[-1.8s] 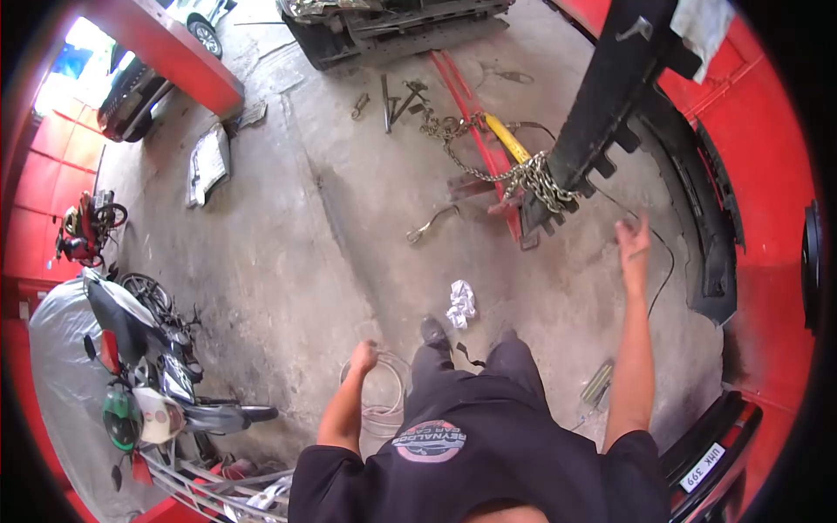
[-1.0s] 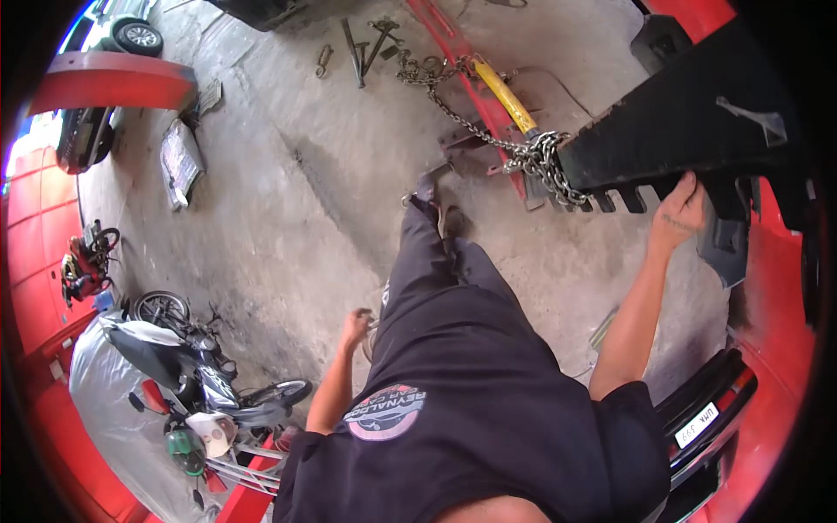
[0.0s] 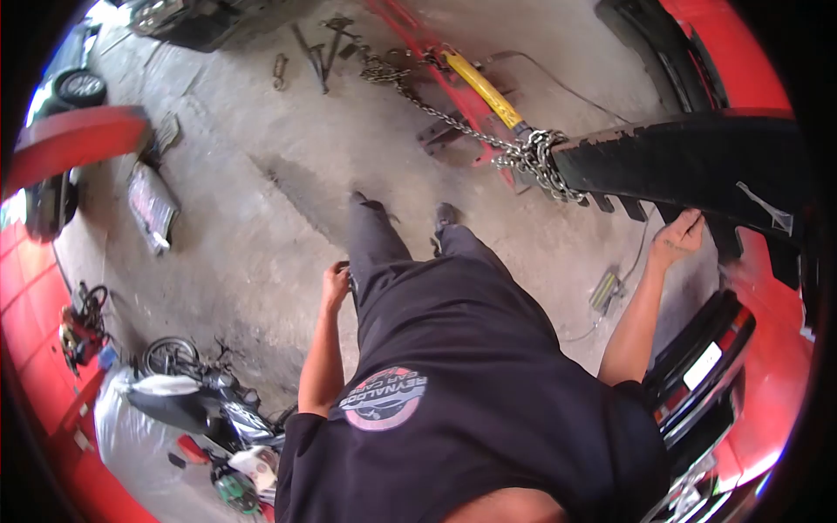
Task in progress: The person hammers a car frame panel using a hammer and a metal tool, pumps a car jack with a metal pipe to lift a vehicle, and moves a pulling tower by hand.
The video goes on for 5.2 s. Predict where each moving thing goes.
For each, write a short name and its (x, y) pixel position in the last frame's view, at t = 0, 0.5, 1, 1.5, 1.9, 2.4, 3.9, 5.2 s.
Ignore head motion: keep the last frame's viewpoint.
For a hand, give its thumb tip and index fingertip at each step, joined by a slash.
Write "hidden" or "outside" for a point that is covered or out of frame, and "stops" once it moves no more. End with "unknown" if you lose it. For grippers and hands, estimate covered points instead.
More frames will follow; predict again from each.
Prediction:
black pulling tower with red base and chain: (608, 163) (593, 157) (317, 0) (317, 0) (317, 0) hidden hidden hidden
left hand: (348, 269)/(351, 263) (253, 216)/(260, 208) (215, 184)/(224, 176) (184, 213)/(192, 206) (119, 183)/(124, 177) (103, 116)/(108, 113) (98, 55)/(101, 46) (109, 49)/(112, 45)
right hand: (697, 208)/(688, 207) (689, 228)/(705, 223) (434, 113)/(444, 109) (179, 50)/(185, 50) (131, 78)/(136, 77) (117, 50)/(121, 48) (98, 54)/(103, 50) (97, 72)/(103, 69)

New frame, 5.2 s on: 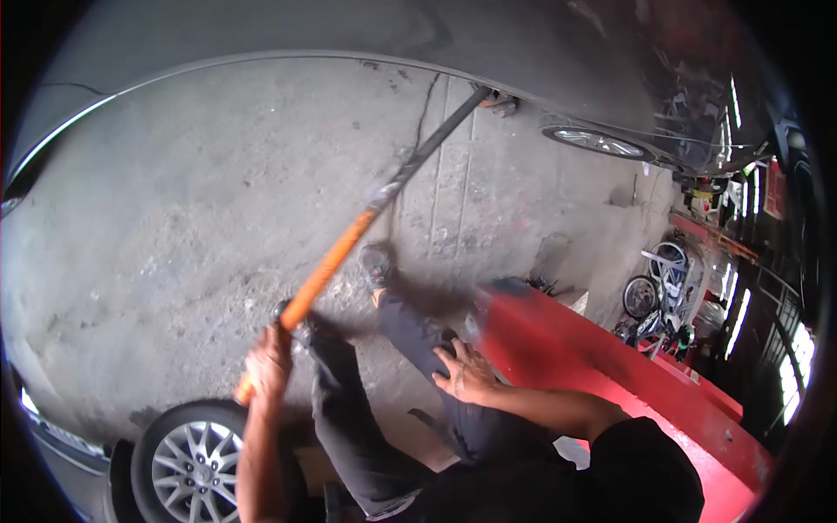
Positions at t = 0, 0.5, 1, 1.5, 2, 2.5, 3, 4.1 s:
orange and black jack handle pipe: (370, 213) (340, 206) (381, 214) (388, 218) (392, 213) (371, 212) (341, 198) (352, 215)
left hand: (285, 336)/(275, 319) (276, 288)/(264, 286) (284, 349)/(277, 349) (304, 382)/(303, 373) (299, 377)/(293, 364) (287, 341)/(273, 328) (276, 285)/(264, 281) (280, 324)/(268, 314)
right hand: (439, 377)/(441, 348) (444, 377)/(443, 349) (446, 382)/(446, 356) (443, 378)/(443, 355) (326, 270)/(330, 276) (364, 324)/(368, 302) (435, 356)/(433, 346) (435, 357)/(433, 348)

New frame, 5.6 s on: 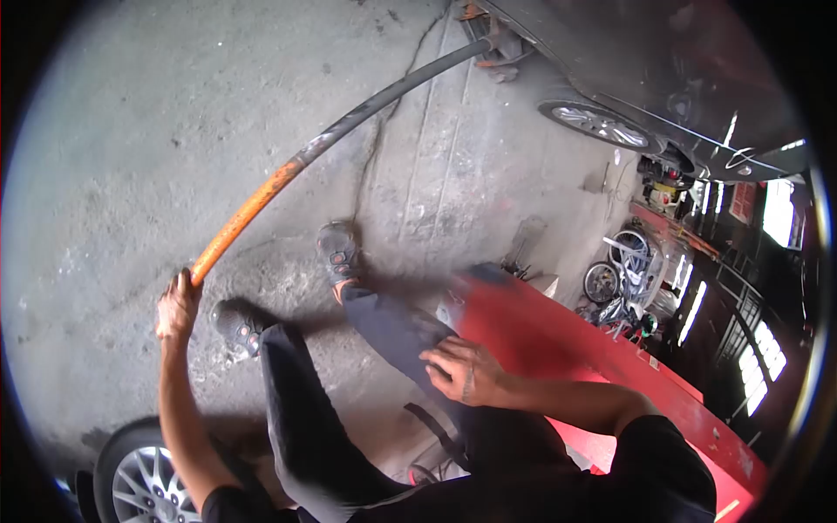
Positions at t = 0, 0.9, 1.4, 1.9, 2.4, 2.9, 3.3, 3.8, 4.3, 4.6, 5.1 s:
orange and black jack handle pipe: (296, 165) (294, 169) (370, 177) (297, 165) (304, 137) (304, 137) (304, 137) hidden hidden hidden hidden
left hand: (198, 286)/(186, 276) (196, 289)/(186, 276) (238, 430)/(215, 417) (196, 283)/(188, 268) (297, 293)/(268, 267) (290, 473)/(282, 461) (612, 322)/(594, 311) (689, 219)/(681, 213) (664, 201)/(659, 197) (661, 180)/(657, 179) (667, 160)/(664, 159)
right hand: (433, 370)/(427, 356) (432, 365)/(426, 351) (434, 375)/(428, 363) (436, 358)/(430, 345) (436, 393)/(429, 374) (536, 398)/(527, 380) (607, 312)/(599, 302) (632, 282)/(628, 275) (628, 278)/(622, 275) (650, 257)/(649, 254) (647, 237)/(644, 234)

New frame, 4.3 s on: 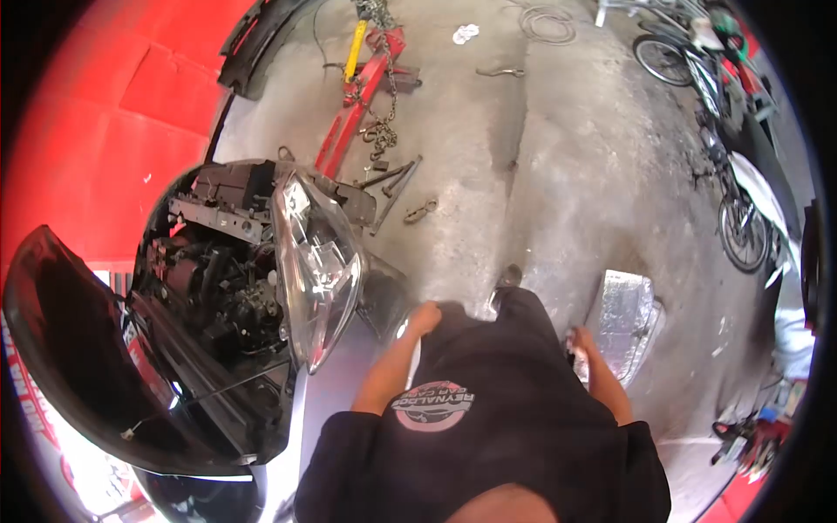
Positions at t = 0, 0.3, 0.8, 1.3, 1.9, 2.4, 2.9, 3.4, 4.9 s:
black pulling tower with red base and chain: (377, 26) (377, 26) (377, 26) (377, 26) (329, 28) (336, 23) (327, 6) outside outside
left hand: (439, 312)/(438, 310) (425, 235)/(428, 237) (404, 68)/(407, 71) outside outside outside outside outside outside
right hand: (568, 333)/(568, 327) (594, 166)/(590, 156) (564, 118)/(561, 117) outside outside outside outside outside outside

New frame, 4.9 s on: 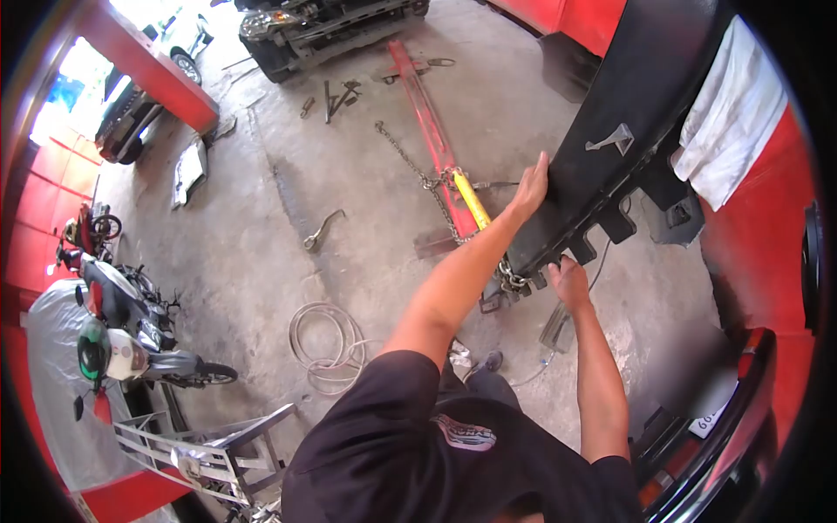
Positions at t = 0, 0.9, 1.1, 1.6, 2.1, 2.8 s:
black pulling tower with red base and chain: (569, 203) (554, 215) (552, 215) (544, 223) (525, 235) (507, 195)
left hand: (540, 154)/(547, 176) (524, 147)/(534, 161) (523, 145)/(532, 153) (512, 202)/(515, 209) (260, 257)/(262, 260) (314, 101)/(319, 102)
right hand: (552, 266)/(558, 263) (533, 278)/(543, 276) (531, 276)/(543, 271) (540, 274)/(550, 276) (555, 294)/(574, 292) (439, 150)/(443, 155)

